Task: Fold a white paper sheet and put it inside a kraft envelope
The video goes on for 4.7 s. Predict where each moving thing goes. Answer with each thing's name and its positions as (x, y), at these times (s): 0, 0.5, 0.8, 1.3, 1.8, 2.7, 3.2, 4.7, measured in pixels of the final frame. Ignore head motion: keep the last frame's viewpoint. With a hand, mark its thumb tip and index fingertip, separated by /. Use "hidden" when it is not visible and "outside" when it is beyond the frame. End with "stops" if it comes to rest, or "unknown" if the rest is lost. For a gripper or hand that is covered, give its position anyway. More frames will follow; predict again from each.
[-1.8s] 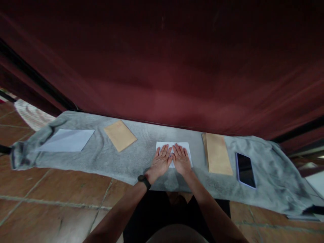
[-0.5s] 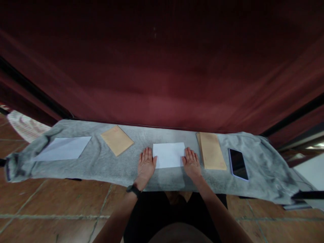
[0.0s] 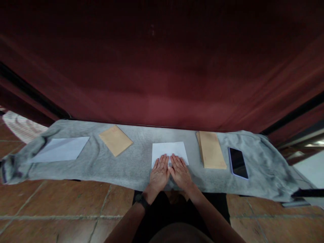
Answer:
folded white paper sheet: (170, 154) (170, 155) (169, 155) (171, 171) (180, 163) (181, 160) (180, 161) (175, 161)
left hand: (168, 169)/(169, 158) (159, 153)/(158, 146) (162, 147)/(163, 142) (158, 163)/(158, 164) (162, 165)/(163, 161) (178, 167)/(181, 160) (173, 163)/(171, 153) (181, 176)/(179, 162)
right hand: (170, 168)/(170, 158) (182, 169)/(183, 158) (184, 169)/(183, 160) (185, 181)/(181, 169) (191, 174)/(188, 171) (181, 173)/(180, 162) (187, 171)/(190, 161) (181, 174)/(181, 162)

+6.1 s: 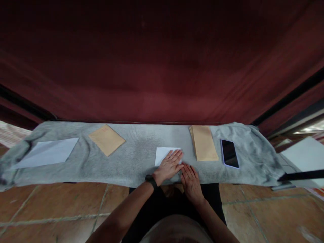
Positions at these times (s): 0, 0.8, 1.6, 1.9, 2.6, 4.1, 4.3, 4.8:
left hand: (183, 166)/(183, 155) (178, 188)/(177, 169) (161, 174)/(159, 160) (167, 170)/(167, 160) (173, 164)/(173, 155) (164, 168)/(162, 156) (160, 168)/(156, 157) (169, 164)/(168, 153)
right hand: (183, 177)/(179, 167) (174, 171)/(172, 160) (177, 163)/(178, 152) (181, 156)/(181, 152) (178, 153)/(173, 151) (166, 171)/(168, 158) (170, 171)/(173, 158) (174, 167)/(175, 157)

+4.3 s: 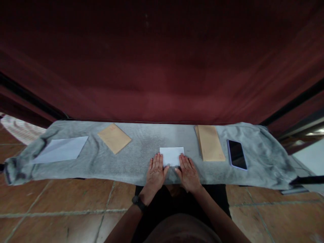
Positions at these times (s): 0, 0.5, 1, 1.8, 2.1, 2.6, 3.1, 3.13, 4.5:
left hand: (166, 167)/(162, 156) (175, 163)/(174, 152) (168, 160)/(169, 149) (173, 168)/(173, 156) (176, 178)/(176, 164) (177, 183)/(175, 169) (177, 185)/(174, 168) (177, 185)/(174, 167) (161, 165)/(166, 164)
right hand: (176, 170)/(179, 157) (180, 166)/(181, 157) (172, 159)/(173, 149) (180, 161)/(182, 150) (183, 163)/(184, 153) (173, 166)/(169, 159) (169, 159)/(167, 151) (170, 159)/(168, 151) (181, 166)/(178, 158)

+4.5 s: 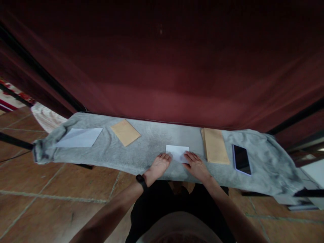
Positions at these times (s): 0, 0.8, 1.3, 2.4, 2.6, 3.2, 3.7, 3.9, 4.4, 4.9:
kraft envelope: (126, 132) (126, 132) (126, 132) (158, 146) (162, 150) (169, 158) stops
left hand: (167, 161)/(171, 160) (166, 152)/(169, 144) (171, 158)/(170, 149) (164, 164)/(166, 162) (172, 171)/(171, 159) (174, 171)/(184, 153) (177, 171)/(185, 152) (176, 172)/(184, 153) (171, 175)/(177, 152) (167, 170)/(174, 150)
right hand: (185, 164)/(183, 156) (183, 150)/(182, 144) (180, 159)/(181, 149) (168, 155)/(164, 154) (172, 163)/(167, 158) (186, 165)/(182, 159) (190, 161)/(187, 160) (185, 163)/(184, 160) (185, 159)/(183, 156) (183, 158)/(178, 157)

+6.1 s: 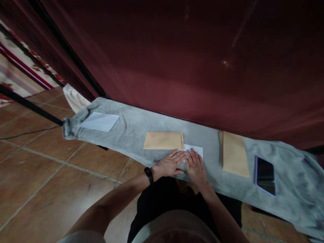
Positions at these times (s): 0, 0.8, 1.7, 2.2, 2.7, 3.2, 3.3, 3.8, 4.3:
folded white paper sheet: (191, 153) (191, 153) (192, 153) (189, 154) (209, 145) (200, 151) (200, 150) (199, 150) (201, 152)
kraft envelope: (164, 140) (164, 140) (165, 140) (164, 140) (162, 141) (161, 143) (162, 143) (172, 144) (174, 145)
left hand: (184, 174)/(187, 158) (180, 173)/(181, 157) (169, 151)/(172, 132) (167, 150)/(171, 130) (165, 153)/(169, 132) (165, 154)/(170, 133) (165, 154)/(170, 134) (175, 157)/(181, 136) (178, 158)/(185, 137)
right hand: (187, 162)/(186, 152) (194, 160)/(195, 151) (197, 156)/(202, 153) (197, 155)/(197, 155) (215, 150)/(215, 153) (203, 150)/(199, 151) (202, 150)/(200, 152) (194, 148)/(192, 151) unknown

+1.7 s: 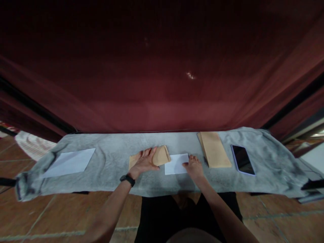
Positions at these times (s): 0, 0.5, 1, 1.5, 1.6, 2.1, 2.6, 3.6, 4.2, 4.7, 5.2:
folded white paper sheet: (177, 164) (173, 166) (184, 153) (179, 160) (180, 159) (178, 159) (180, 161) (185, 164) (185, 167) (180, 172) hidden
kraft envelope: (150, 159) (148, 160) (147, 162) (146, 163) (147, 163) (156, 161) (159, 162) (163, 160) (167, 154) (172, 155) (171, 155)
left hand: (157, 169)/(156, 148) (155, 169)/(153, 147) (154, 172)/(152, 150) (154, 174)/(153, 151) (154, 174)/(153, 151) (164, 174)/(164, 150) (167, 174)/(167, 150) (169, 173)/(168, 152) (179, 174)/(164, 164) (174, 172)/(163, 162) (169, 174)/(167, 165)
right hand: (185, 164)/(189, 160) (184, 163)/(184, 163) (197, 153)/(198, 155) (187, 157)/(184, 158) (187, 156)/(185, 159) (179, 157)/(178, 162) unknown

